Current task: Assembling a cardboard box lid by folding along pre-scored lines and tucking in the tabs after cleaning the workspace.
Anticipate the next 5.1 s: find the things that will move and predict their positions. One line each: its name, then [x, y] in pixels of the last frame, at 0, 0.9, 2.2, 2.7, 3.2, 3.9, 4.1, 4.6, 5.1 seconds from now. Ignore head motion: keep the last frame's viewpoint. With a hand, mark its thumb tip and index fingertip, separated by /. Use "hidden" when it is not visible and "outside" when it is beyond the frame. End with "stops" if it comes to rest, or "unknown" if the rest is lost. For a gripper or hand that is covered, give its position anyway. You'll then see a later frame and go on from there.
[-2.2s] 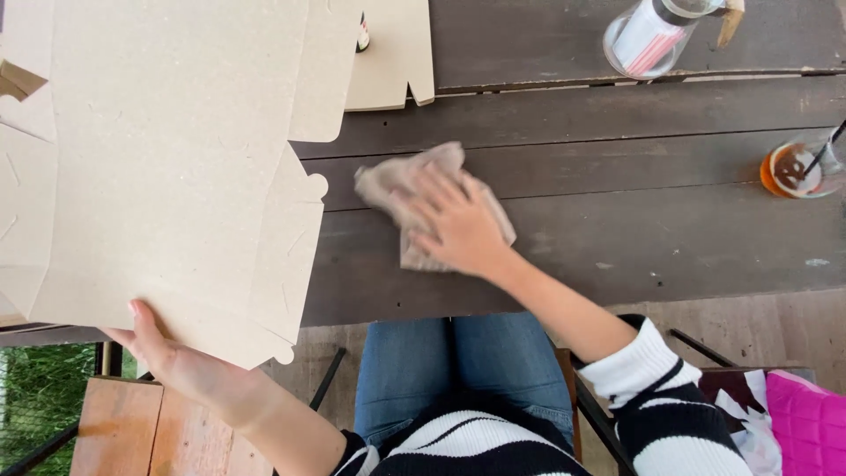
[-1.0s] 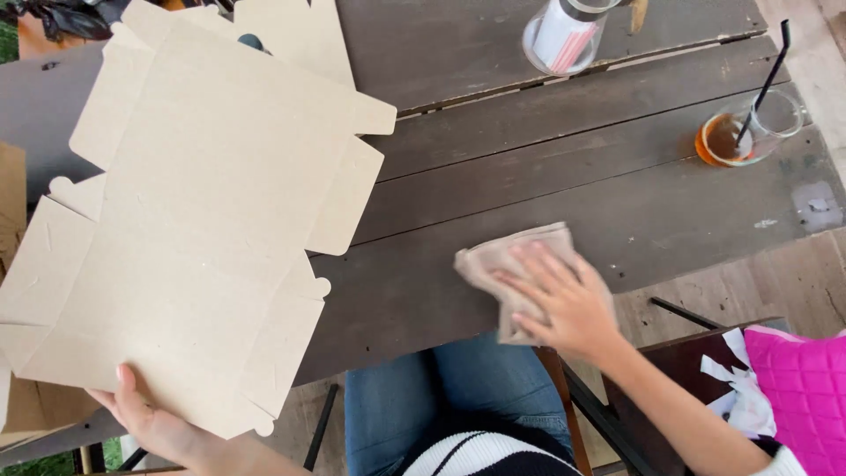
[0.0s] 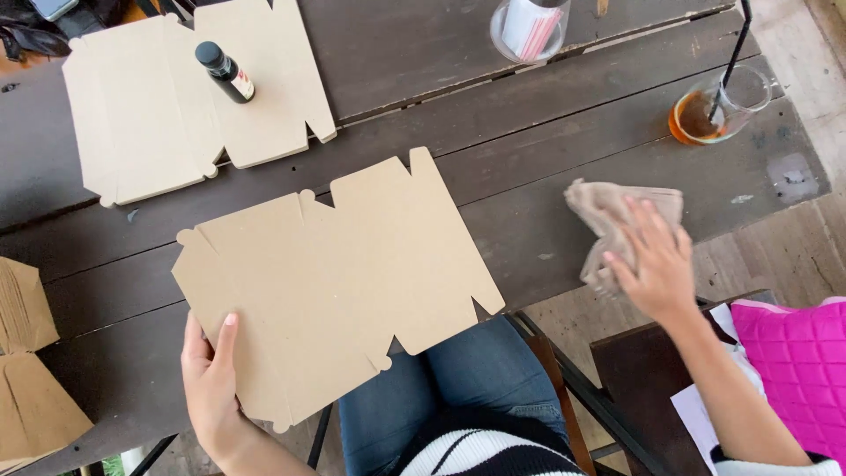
beige cleaning cloth: [624, 234] [470, 60] [452, 70] stops
flat die-cut cardboard box blank: [333, 284] [360, 272] [321, 251] [369, 295] [362, 295] [352, 291] [353, 292] [353, 297] [352, 300]
left hand: [229, 315]/[225, 291] [236, 305]/[212, 286] [273, 382]/[263, 352] [247, 353]/[241, 343] [371, 251]/[340, 215] stops
right hand: [608, 253]/[618, 205] [444, 73]/[449, 17] [421, 164]/[415, 145] [404, 176]/[401, 173] [371, 182]/[387, 162] [340, 192]/[333, 176] [342, 192]/[335, 179] [349, 207]/[343, 200] [348, 233]/[336, 218]

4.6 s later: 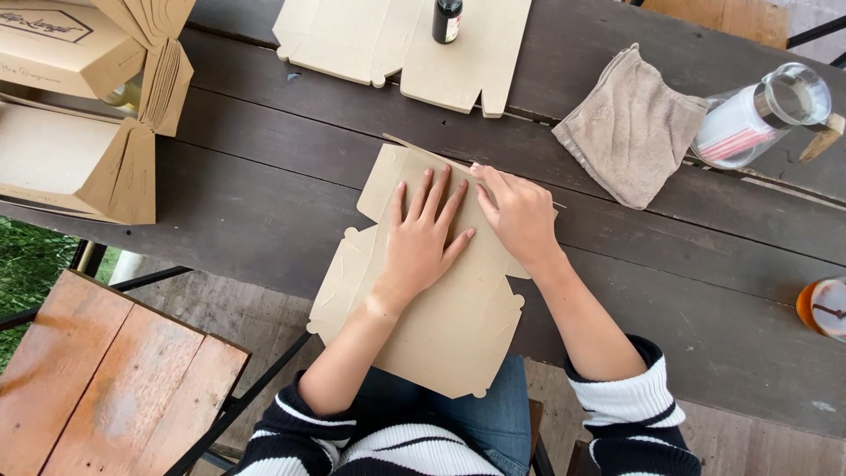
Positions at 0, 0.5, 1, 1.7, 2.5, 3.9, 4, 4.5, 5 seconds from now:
left hand: [474, 231]/[467, 184] [474, 232]/[465, 188] [461, 233]/[437, 202] [451, 219]/[444, 171] [450, 205]/[442, 166] [450, 200]/[446, 165] [451, 200]/[447, 165] [452, 200]/[449, 168] [453, 200]/[461, 170]
right hand: [477, 187]/[477, 178] [467, 208]/[467, 189] [457, 220]/[443, 177] [451, 232]/[443, 181] [446, 230]/[443, 180] [446, 222]/[447, 176] [447, 222]/[449, 175] [445, 226]/[449, 180] [462, 231]/[460, 185]

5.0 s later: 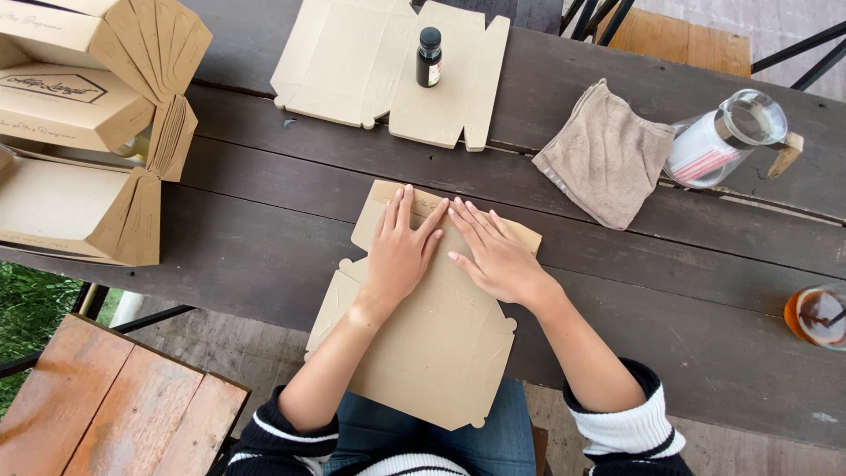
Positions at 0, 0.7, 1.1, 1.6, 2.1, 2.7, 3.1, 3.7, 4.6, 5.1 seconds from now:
flat die-cut cardboard box blank: [424, 300] [425, 302] [423, 301] [424, 301] [425, 301] [425, 300] [424, 301] [416, 306] [415, 289] [445, 303]
left hand: [441, 230]/[447, 201] [450, 235]/[448, 203] [452, 237]/[458, 206] [454, 237]/[457, 206] [454, 237]/[458, 205] [454, 238]/[457, 206] [454, 238]/[456, 205] [437, 202]/[432, 196] [403, 176]/[404, 160] [408, 203]/[412, 192]
right hand: [451, 259]/[448, 215] [460, 261]/[457, 218] [460, 261]/[457, 218] [472, 263]/[467, 221] [476, 262]/[471, 222] [483, 261]/[477, 222] [486, 266]/[482, 225] [479, 231]/[483, 218] [476, 220]/[487, 197] [487, 207]/[498, 204]

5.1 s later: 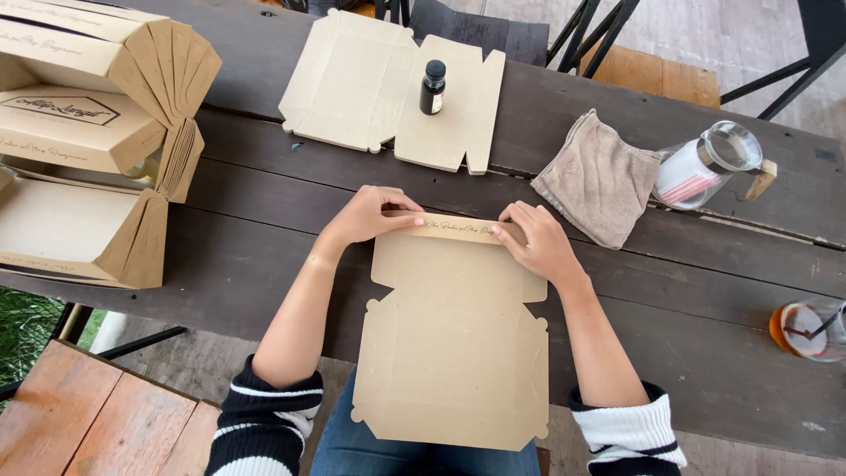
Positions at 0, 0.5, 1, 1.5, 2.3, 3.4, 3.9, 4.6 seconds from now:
left hand: [419, 226]/[421, 215] [479, 235]/[494, 236] [627, 463]/[617, 435] [567, 458]/outside [514, 363]/[527, 377] [423, 213]/[425, 214] [424, 214]/[426, 216] [423, 227]/[425, 227]
right hand: [494, 229]/[504, 227] [488, 234]/[504, 228] [487, 236]/[500, 236] [488, 237]/[497, 233] [494, 237]/[499, 234] [462, 216]/[470, 222] [464, 218]/[464, 219] [472, 221]/[481, 231]

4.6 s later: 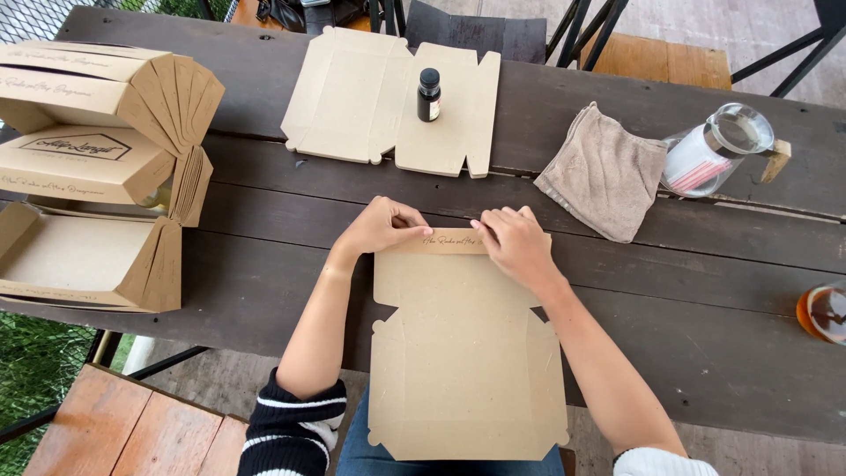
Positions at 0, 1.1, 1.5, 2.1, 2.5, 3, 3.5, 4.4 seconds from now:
flat die-cut cardboard box blank: [465, 337] [463, 342] [453, 340] [455, 354] stops
left hand: [428, 234]/[429, 233] [415, 242]/[419, 238] [422, 234]/[424, 226] [433, 246]/[435, 238] stops
right hand: [476, 224]/[486, 233] [510, 239]/[511, 250] [511, 238]/[505, 247] [513, 262]/[496, 263] [504, 264]/[493, 269] [491, 254]/[486, 265] [480, 253]/[486, 269] [480, 254]/[485, 270]

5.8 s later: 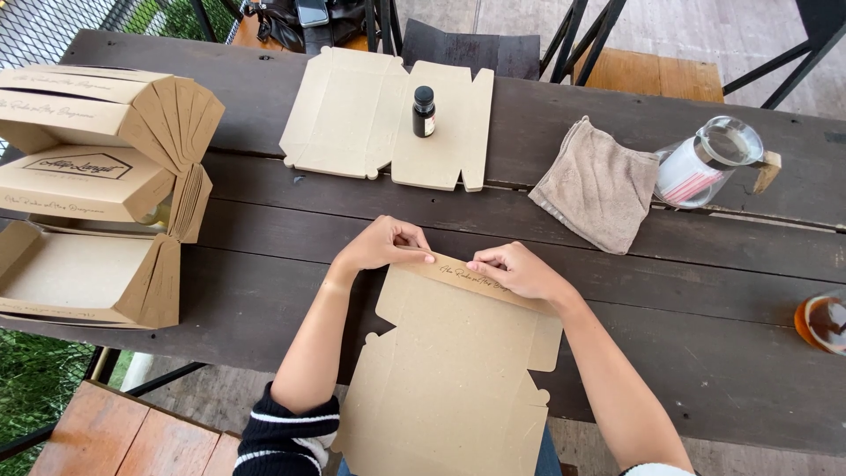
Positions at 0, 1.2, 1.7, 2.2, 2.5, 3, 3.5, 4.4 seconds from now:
flat die-cut cardboard box blank: [451, 369] [458, 369] [469, 365] [473, 364] [471, 355] [473, 352] [470, 350] [476, 341]
left hand: [430, 263]/[429, 256] [430, 262]/[431, 259] [430, 257]/[430, 256] [433, 256]/[431, 259] [429, 249]/[426, 253] [429, 250]/[428, 254] [427, 246]/[427, 249] [423, 232]/[416, 240]
right hand: [477, 266]/[478, 279] [473, 264]/[485, 274] [467, 256]/[477, 263] [466, 254]/[478, 260] [477, 243]/[492, 254] [479, 242]/[498, 251] [494, 230]/[514, 251] [530, 212]/[550, 242]

